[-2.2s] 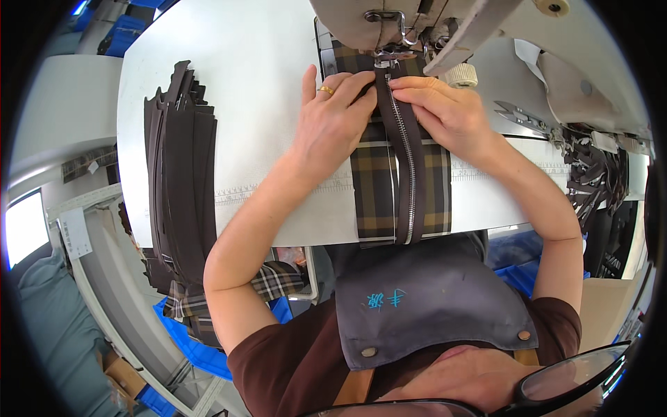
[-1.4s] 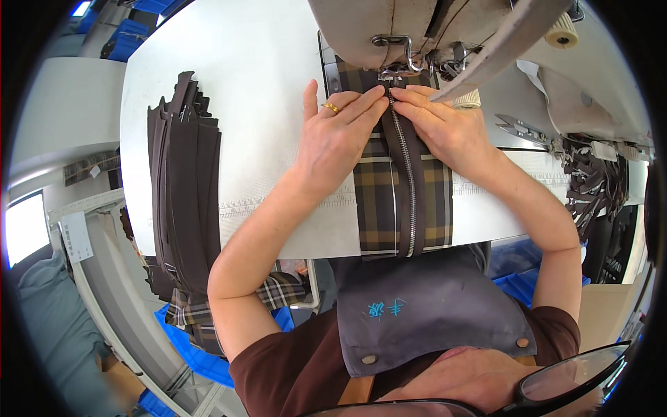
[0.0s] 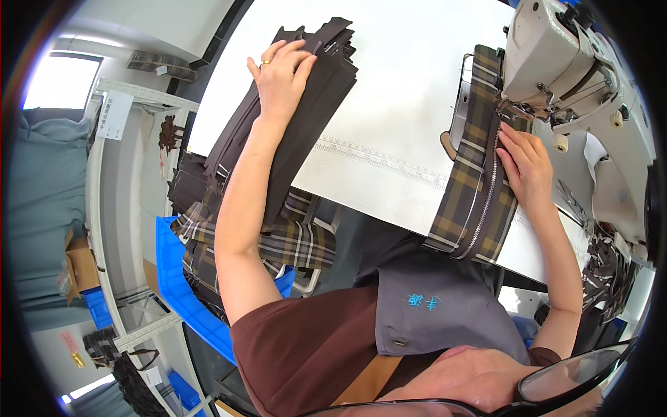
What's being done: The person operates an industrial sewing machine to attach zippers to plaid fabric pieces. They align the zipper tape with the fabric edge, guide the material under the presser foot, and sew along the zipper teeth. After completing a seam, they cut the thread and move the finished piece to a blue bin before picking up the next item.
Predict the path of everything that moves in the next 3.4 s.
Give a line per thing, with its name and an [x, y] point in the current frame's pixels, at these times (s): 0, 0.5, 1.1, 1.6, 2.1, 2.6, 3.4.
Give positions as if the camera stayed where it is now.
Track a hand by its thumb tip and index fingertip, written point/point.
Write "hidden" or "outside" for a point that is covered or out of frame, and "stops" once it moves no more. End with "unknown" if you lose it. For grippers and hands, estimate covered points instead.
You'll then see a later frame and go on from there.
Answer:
plaid fabric panel: [479, 182] [479, 183] [475, 192] [483, 196] [485, 197] [484, 200] [483, 203]
brown zipper with metal teeth: [492, 186] [489, 188] [482, 188] [484, 190] [483, 188] [482, 190] [477, 191]
dark brown fabric strip: [304, 125] [309, 126] [416, 182] [453, 183] [453, 180] [448, 178] [447, 182]
left hand: [313, 63]/[309, 59] [317, 60]/[322, 54] [408, 132]/[432, 114] [460, 131]/[487, 126] [465, 133]/[487, 129] [467, 134]/[485, 125] [462, 136]/[484, 133]

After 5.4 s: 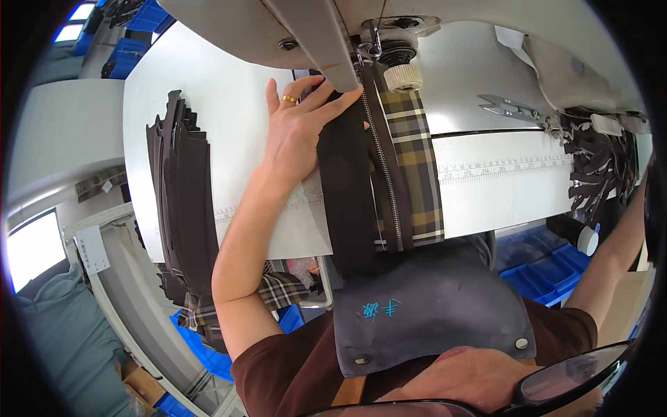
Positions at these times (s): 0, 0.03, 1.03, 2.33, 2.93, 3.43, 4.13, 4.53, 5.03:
brown zipper with metal teeth: [384, 163] [385, 162] [391, 163] [391, 163] [392, 163] [389, 159] [401, 174] stops
left hand: [327, 118]/[354, 90] [326, 116]/[356, 90] [348, 120]/[362, 88] [334, 119]/[365, 95] [338, 115]/[361, 90] [374, 243]/[377, 214] [368, 233]/[375, 211] [377, 236]/[373, 220] [369, 237]/[376, 221]
right hand: [609, 152]/[613, 138] [609, 152]/[612, 138] [418, 67]/[404, 54] [404, 95]/[380, 82] [408, 91]/[366, 70] [421, 240]/[397, 230] [424, 237]/[403, 232] [402, 245]/[394, 233] [414, 242]/[404, 234]

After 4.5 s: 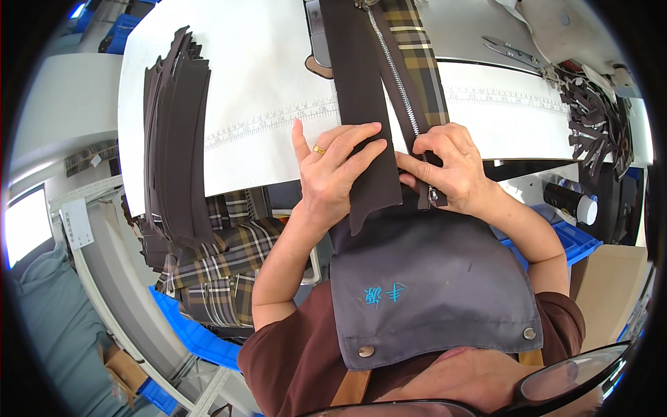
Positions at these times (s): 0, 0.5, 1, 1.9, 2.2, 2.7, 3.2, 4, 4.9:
plaid fabric panel: [415, 89] [414, 93] [411, 97] [409, 92] [407, 89] [406, 94] [407, 96] [400, 70] [387, 84]
brown zipper with metal teeth: [404, 96] [404, 100] [399, 102] [391, 97] [389, 87] [388, 90] [390, 93] [385, 67] [373, 25]
dark brown fabric strip: [362, 99] [363, 102] [363, 104] [365, 102] [364, 94] [365, 101] [366, 100] [365, 92] [345, 15]
left hand: [380, 165]/[378, 144] [372, 166]/[380, 146] [370, 170]/[365, 152] [354, 167]/[383, 149] [344, 146]/[375, 134] [368, 51]/[381, 35] [366, 69]/[366, 40] [368, 64]/[366, 30] [364, 50]/[367, 26]
right hand: [407, 177]/[400, 158] [420, 175]/[410, 160] [420, 187]/[410, 178] [421, 176]/[402, 155] [419, 176]/[397, 152] [419, 179]/[398, 156] [423, 183]/[399, 162] [410, 158]/[395, 124] [393, 61]/[378, 40]

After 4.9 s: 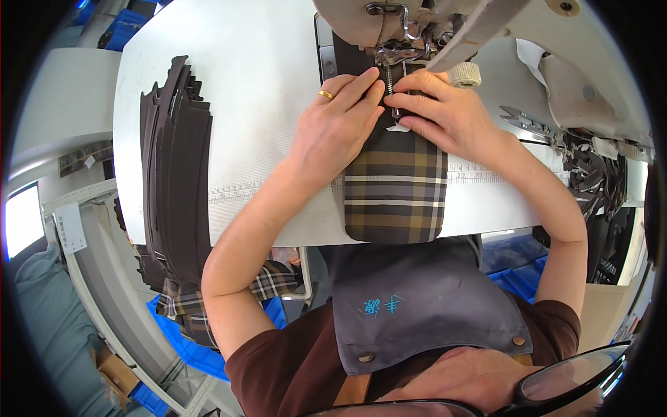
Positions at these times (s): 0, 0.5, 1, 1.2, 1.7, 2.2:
plaid fabric panel: [396, 151] [393, 144] [390, 126] stops
brown zipper with metal teeth: [390, 81] [390, 77] [389, 71] [390, 71] [390, 71] [383, 69]
dark brown fabric strip: [361, 67] [359, 64] [356, 51] stops
left hand: [377, 110]/[383, 84] [369, 109]/[385, 93] [366, 87]/[379, 72] [368, 85]/[381, 72] [369, 85]/[382, 71] [366, 87]/[375, 72]
right hand: [405, 123]/[393, 100] [418, 121]/[400, 105] [433, 85]/[424, 77] [425, 66]/[414, 70] [414, 62]/[399, 61] [399, 90]/[384, 75]

